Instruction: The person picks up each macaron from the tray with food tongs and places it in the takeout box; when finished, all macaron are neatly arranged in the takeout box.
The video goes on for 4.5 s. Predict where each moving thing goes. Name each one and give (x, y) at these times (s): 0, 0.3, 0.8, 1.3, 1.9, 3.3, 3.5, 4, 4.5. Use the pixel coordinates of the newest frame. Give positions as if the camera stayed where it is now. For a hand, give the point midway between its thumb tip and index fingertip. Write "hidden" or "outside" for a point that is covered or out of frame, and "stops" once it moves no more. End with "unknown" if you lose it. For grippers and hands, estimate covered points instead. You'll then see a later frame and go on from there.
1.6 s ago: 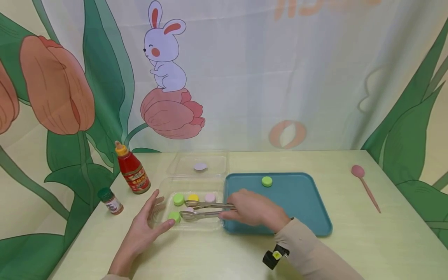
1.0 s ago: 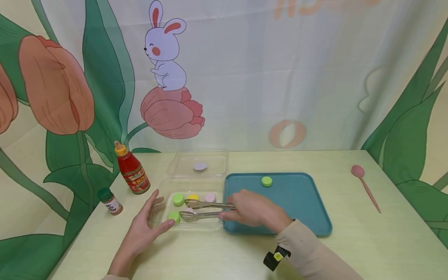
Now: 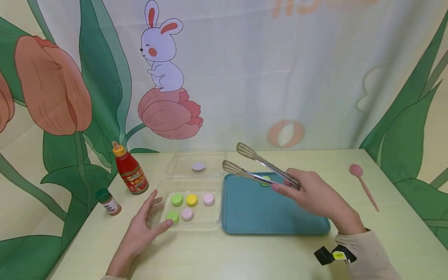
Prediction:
metal food tongs: (265, 171) (288, 174) (291, 187) (288, 189) (289, 189) (239, 205) (236, 206) (229, 207) (227, 207)
green macaron: (265, 181) (265, 181) (265, 181) (265, 181) (266, 180) (209, 202) (208, 206) (204, 209) (204, 211)
right hand: (278, 186) (295, 187) (296, 196) (294, 198) (295, 198) (254, 208) (251, 209) (243, 209) (238, 209)

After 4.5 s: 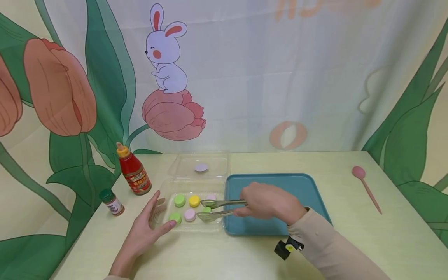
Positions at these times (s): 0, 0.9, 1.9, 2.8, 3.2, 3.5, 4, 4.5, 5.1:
metal food tongs: (230, 208) (231, 201) (314, 163) (348, 190) (346, 198) (345, 200) stops
right hand: (241, 210) (244, 206) (307, 174) (344, 194) (342, 199) (341, 201) (342, 199) (325, 182) (283, 169)

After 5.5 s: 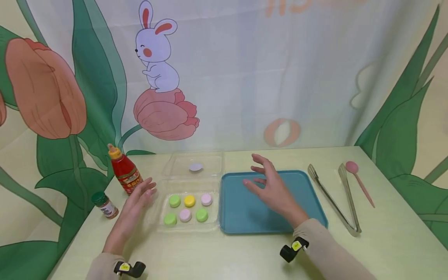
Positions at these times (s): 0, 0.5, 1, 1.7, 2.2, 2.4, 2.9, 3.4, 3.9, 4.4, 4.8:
clear hinged takeout box: (191, 194) (191, 194) (191, 194) (189, 189) (187, 198) (186, 202) stops
right hand: (246, 165) (230, 168) (223, 173) (223, 170) (223, 175) (223, 175) (221, 182) (217, 198) (217, 200) stops

